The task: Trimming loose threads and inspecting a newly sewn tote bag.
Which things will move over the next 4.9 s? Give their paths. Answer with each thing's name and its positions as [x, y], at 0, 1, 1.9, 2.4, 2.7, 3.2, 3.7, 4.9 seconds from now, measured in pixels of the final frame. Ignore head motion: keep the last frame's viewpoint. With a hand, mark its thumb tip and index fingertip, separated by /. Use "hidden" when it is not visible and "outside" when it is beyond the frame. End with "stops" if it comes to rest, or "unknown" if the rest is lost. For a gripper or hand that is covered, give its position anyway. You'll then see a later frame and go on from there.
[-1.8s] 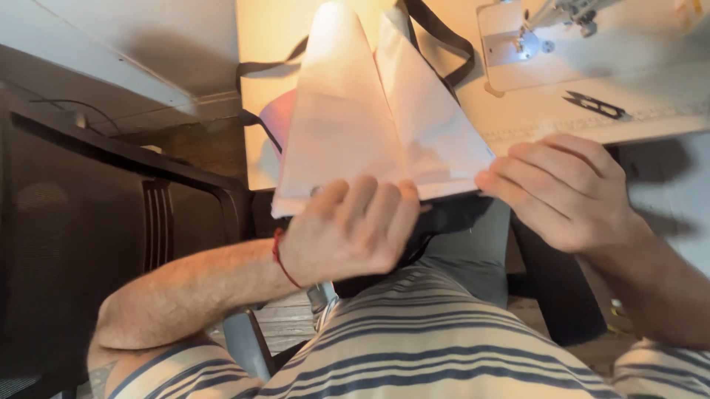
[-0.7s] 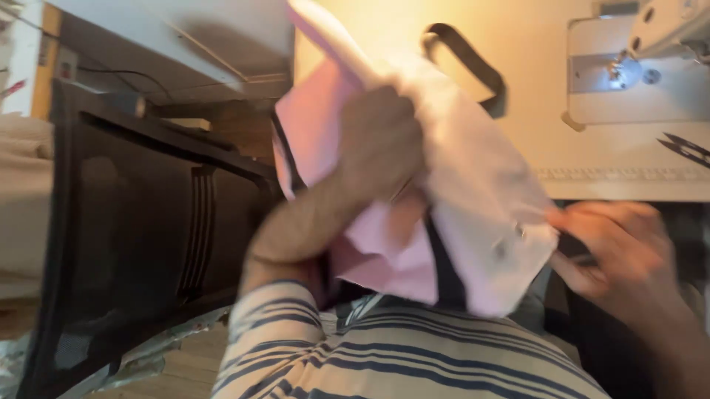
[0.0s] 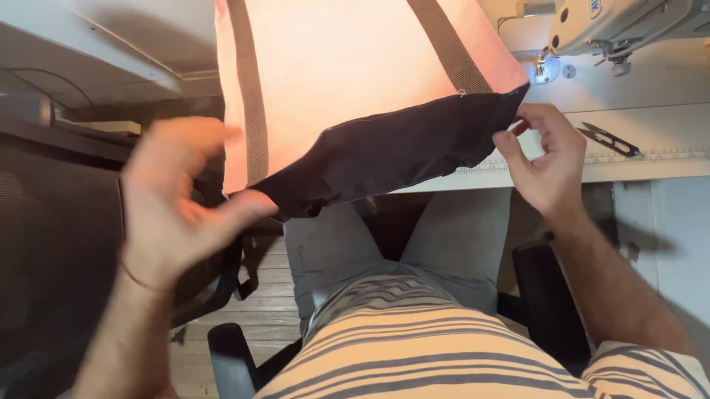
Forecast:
pink tote bag with black straps and base: [361, 94] [337, 74] [329, 78] [324, 81] [327, 84] [311, 85] [327, 96] [335, 105]
black thread snips: [610, 141] [610, 141] [525, 81] [478, 88] [478, 90] [488, 75] [528, 115] [501, 174]
left hand: [278, 190]/[236, 128] [421, 88]/[413, 74] [429, 78]/[425, 73] [435, 79]/[427, 73] [438, 81]/[428, 78] [389, 76]/[389, 71] [347, 166]/[323, 115] [404, 149]/[418, 137]
right hand: [496, 139]/[516, 114] [567, 94]/[580, 87] [547, 94]/[548, 81] [479, 98]/[504, 90] [475, 104]/[503, 88] [491, 93]/[516, 68] [515, 133]/[531, 108] [485, 177]/[499, 176]

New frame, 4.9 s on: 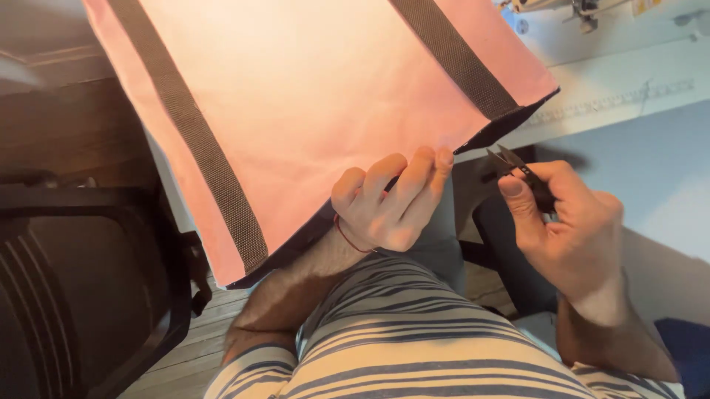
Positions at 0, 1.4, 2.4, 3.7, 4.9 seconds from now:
pink tote bag with black straps and base: [322, 111] [325, 110] [343, 104] [367, 107] [367, 116]
black thread snips: [521, 174] [515, 144] [528, 143] [534, 144] [512, 174]
left hand: [418, 161]/[440, 150] [438, 156]/[446, 144] [453, 152]/[456, 146] [457, 152]/[466, 130] [461, 155]/[463, 142]
right hand: [510, 182]/[522, 178] [529, 141]/[511, 162] [502, 128]/[524, 104] [512, 157]/[540, 129] [488, 185]/[516, 154]

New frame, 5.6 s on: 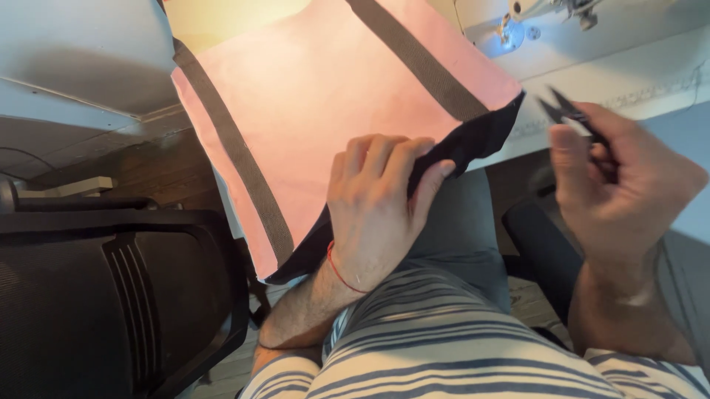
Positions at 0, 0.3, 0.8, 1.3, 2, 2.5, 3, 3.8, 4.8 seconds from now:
pink tote bag with black straps and base: [338, 116] [332, 117] [314, 131] [314, 121] [316, 114] [314, 112] [314, 118] [300, 111] [280, 122]
black thread snips: [577, 122] [602, 75] [550, 66] [546, 123] [483, 130] [470, 129] [580, 100] [551, 126] [502, 136]
left hand: [445, 164]/[424, 143] [418, 190]/[395, 163] [473, 117]/[468, 103] [464, 137]/[453, 105] [454, 128]/[454, 122] [455, 132]/[454, 126] [455, 146]/[423, 116] [468, 132]/[464, 124] [428, 150]/[435, 131]
right hand: [562, 127]/[578, 112] [568, 74]/[584, 81] [495, 88]/[530, 83] [528, 120]/[539, 116] [470, 144]/[500, 125] [459, 140]/[490, 117] [574, 100]/[576, 67] [550, 125]/[552, 107] [510, 146]/[549, 144]

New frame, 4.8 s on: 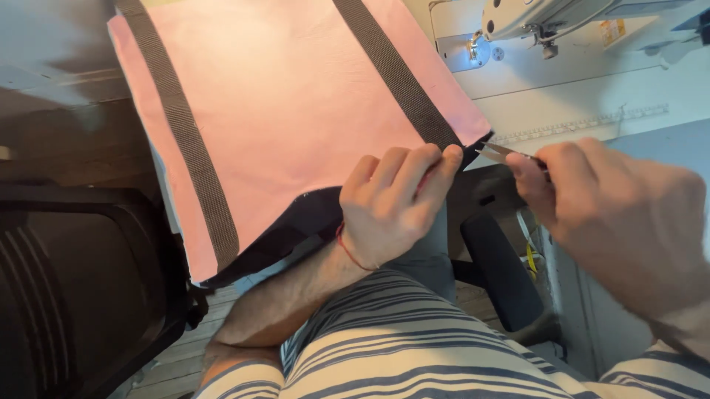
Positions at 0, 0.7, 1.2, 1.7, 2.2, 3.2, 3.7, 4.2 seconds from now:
pink tote bag with black straps and base: [288, 116] [285, 102] [289, 104] [310, 113] [327, 129] [355, 133] [367, 124] [360, 123]
black thread snips: [513, 156] [508, 150] [605, 139] [546, 140] [532, 152] [485, 137] [493, 136] [493, 142]
left hand: [440, 162]/[452, 145] [443, 162]/[458, 134] [449, 149]/[456, 134] [461, 143]/[484, 112] [417, 139]/[439, 101] [491, 131]/[493, 126] [491, 124]/[492, 122] [487, 124]/[482, 129]
right hand: [521, 167]/[556, 169] [490, 171]/[529, 150] [617, 160]/[622, 158] [513, 146]/[531, 113] [500, 160]/[510, 137] [470, 146]/[503, 133] stops

